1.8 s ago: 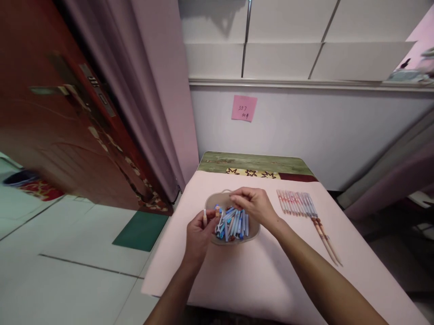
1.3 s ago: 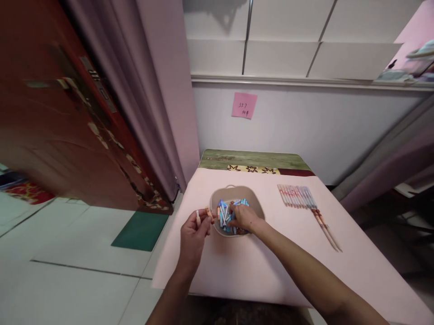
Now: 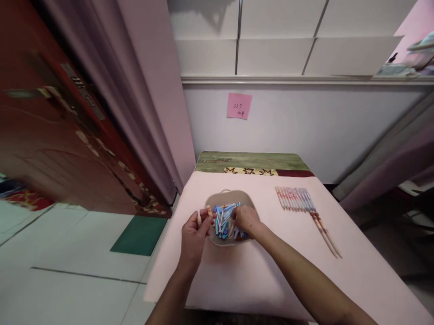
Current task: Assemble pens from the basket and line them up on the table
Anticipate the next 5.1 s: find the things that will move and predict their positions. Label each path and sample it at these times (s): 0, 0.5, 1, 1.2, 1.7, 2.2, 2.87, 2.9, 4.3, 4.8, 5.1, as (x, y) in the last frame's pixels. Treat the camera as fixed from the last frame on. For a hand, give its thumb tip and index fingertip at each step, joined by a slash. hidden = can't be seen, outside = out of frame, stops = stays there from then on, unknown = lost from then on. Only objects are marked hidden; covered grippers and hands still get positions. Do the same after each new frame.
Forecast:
peach pen (lower barrel with refill): (199, 218) (207, 214) (205, 215) (207, 213) (215, 212) (221, 217) (224, 221) (224, 221) (232, 219) (251, 203) (250, 205)
orange upper pen barrel: (210, 212) (216, 208) (214, 207) (215, 205) (225, 207) hidden hidden hidden (219, 187) (225, 201) (226, 204)
left hand: (214, 217)/(212, 212) (223, 211)/(218, 209) (221, 210)/(218, 209) (222, 208)/(218, 207) (228, 211)/(226, 209) (230, 214)/(232, 210) (233, 219)/(235, 214) (233, 219)/(235, 214) (222, 188)/(220, 188) (223, 204)/(226, 201) (226, 204)/(229, 203)
right hand: (238, 220)/(235, 219) (226, 219)/(226, 222) (232, 221)/(230, 220) (237, 215)/(235, 217) (237, 199)/(236, 198) (238, 205)/(231, 206) (238, 213)/(234, 213) (238, 214)/(234, 214) (231, 221)/(227, 221) (253, 206)/(249, 201) (253, 208)/(248, 204)

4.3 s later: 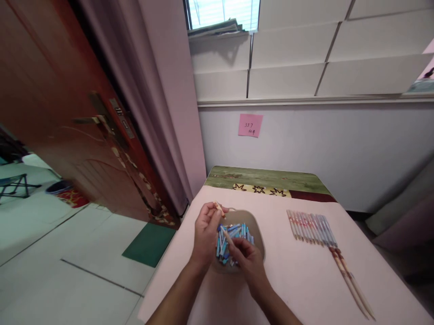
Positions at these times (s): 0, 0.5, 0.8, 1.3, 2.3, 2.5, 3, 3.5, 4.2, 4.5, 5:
peach pen (lower barrel with refill): (231, 244) (252, 229) (251, 231) (243, 236) (239, 235) (238, 235) (241, 237) (245, 244) (251, 279) (246, 300) (285, 257)
orange upper pen barrel: (219, 209) (226, 223) (226, 226) (221, 224) (225, 224) (221, 222) (223, 223) (229, 228) (238, 259) (235, 277) (286, 240)
left hand: (221, 210)/(221, 209) (223, 226)/(227, 223) (225, 227)/(230, 225) (225, 222)/(222, 225) (232, 227)/(234, 225) (228, 225)/(230, 223) (233, 227)/(234, 227) (239, 231)/(242, 235) (253, 270)/(253, 272) (251, 288)/(250, 290) (231, 227)/(233, 228)
right hand: (230, 246)/(227, 245) (253, 233)/(250, 226) (254, 235)/(249, 229) (250, 242)/(245, 235) (248, 241)/(249, 241) (249, 245)/(248, 238) (250, 247)/(251, 240) (252, 254)/(254, 251) (259, 299)/(255, 296) (252, 316)/(250, 317) (286, 270)/(286, 261)

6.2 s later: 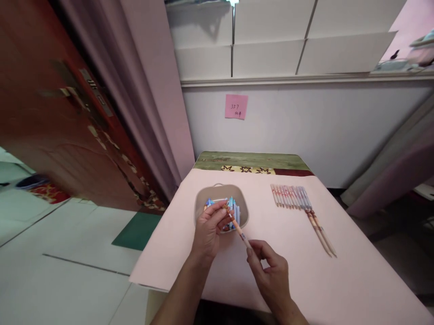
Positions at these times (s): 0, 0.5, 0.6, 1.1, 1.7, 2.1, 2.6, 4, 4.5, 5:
peach pen (lower barrel with refill): (243, 238) (234, 248) (233, 248) (226, 246) (276, 227) (314, 227) stops
orange upper pen barrel: (236, 225) (225, 233) (224, 234) (220, 233) (271, 215) (309, 218) (308, 218) (306, 215) stops
small brown pen topper: (230, 213) (217, 221) (217, 221) (213, 221) (267, 204) (305, 210) (304, 210) (302, 206) stops
peach lower pen barrel: hidden hidden hidden hidden hidden hidden hidden hidden (228, 185) (248, 176)
left hand: (227, 209)/(226, 203) (217, 217)/(217, 209) (217, 218)/(217, 210) (216, 220)/(215, 213) (234, 228)/(227, 211) (236, 243)/(233, 238) (234, 243)/(232, 241) (223, 217)/(223, 217) (232, 187)/(229, 191) (221, 209)/(223, 206)
right hand: (250, 251)/(247, 248) (241, 258)/(237, 255) (240, 258)/(236, 255) (231, 256)/(236, 255) (281, 239)/(282, 238) (317, 232)/(316, 234) (314, 231)/(317, 234) (255, 173)/(254, 176) (229, 192)/(229, 189) (249, 176)/(248, 176)

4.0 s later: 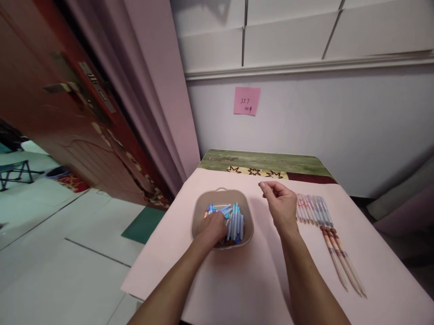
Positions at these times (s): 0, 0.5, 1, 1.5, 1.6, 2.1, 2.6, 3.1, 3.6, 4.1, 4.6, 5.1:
peach lower pen barrel: hidden (229, 196) (254, 188) (259, 189) (258, 189) (257, 190) (259, 190) (243, 202) (240, 201) (237, 204) (227, 216) (228, 209)
white pen refill: hidden hidden hidden hidden hidden hidden hidden hidden hidden (214, 197) (209, 190) (217, 190)
left hand: (224, 229)/(224, 228) (233, 199)/(230, 203) (222, 218)/(225, 214) (203, 208)/(208, 207) (205, 212)/(211, 212) (211, 215)/(215, 215) (212, 219)/(215, 220) (215, 222)/(218, 223) (216, 226)/(219, 224) (217, 207)/(215, 210) (217, 196)/(213, 199) (226, 199)/(223, 200)
right hand: (263, 184)/(262, 187) (229, 206)/(230, 201) (255, 189)/(254, 187) (260, 189)/(259, 186) (259, 190)/(259, 186) (258, 190)/(256, 188) (259, 189)/(258, 188) (241, 201)/(240, 199) (239, 203)/(240, 202) (234, 207)/(236, 208) (225, 217)/(227, 220) (227, 211)/(228, 213)

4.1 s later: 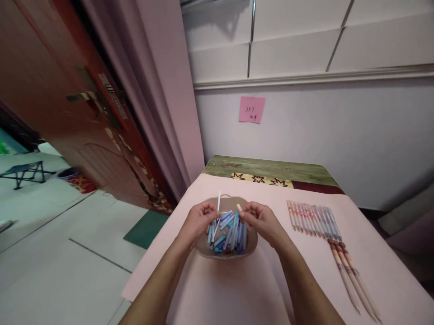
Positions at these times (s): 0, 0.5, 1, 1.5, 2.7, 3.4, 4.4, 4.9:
peach lower pen barrel: (241, 212) (231, 224) (233, 216) (235, 218) (165, 246) (176, 238) (189, 215) (192, 213)
white pen refill: (218, 204) (214, 196) (222, 197) (231, 207) (167, 236) (179, 232) (191, 206) (194, 207)
orange upper pen barrel: hidden hidden hidden hidden (204, 228) (203, 224) (205, 211) (205, 210)
left hand: (222, 214)/(219, 217) (222, 203)/(218, 205) (230, 206)/(227, 207) (232, 211)/(231, 210) (171, 238)/(178, 236) (189, 233)/(190, 236) (204, 205)/(204, 211) (206, 204)/(209, 212)
right hand: (239, 215)/(241, 216) (229, 225)/(231, 228) (232, 219)/(233, 221) (233, 216)/(231, 217) (217, 222)/(214, 221) (207, 221)/(210, 226) (206, 213)/(210, 216) (237, 219)/(237, 220)

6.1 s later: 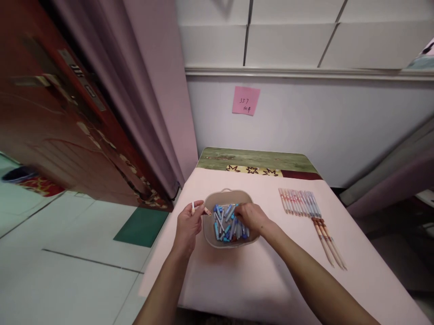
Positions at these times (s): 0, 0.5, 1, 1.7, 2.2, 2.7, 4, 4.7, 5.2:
peach lower pen barrel: (193, 213) (193, 215) (193, 214) (193, 217) (207, 215) (211, 214) (197, 213) (196, 214) (203, 214)
white pen refill: (193, 206) (193, 208) (193, 207) (192, 210) (205, 207) (210, 208) (199, 206) (197, 207) (203, 207)
orange upper pen barrel: (206, 210) (208, 213) (209, 213) (207, 215) (220, 213) (226, 213) (211, 207) (208, 205) (214, 206)
left hand: (206, 204)/(204, 202) (206, 206)/(204, 204) (206, 206)/(204, 204) (205, 208)/(203, 206) (219, 207)/(216, 210) (225, 209)/(220, 214) (213, 206)/(208, 206) (212, 208)/(208, 205) (220, 210)/(217, 207)
right hand: (240, 216)/(237, 218) (232, 208)/(229, 210) unknown

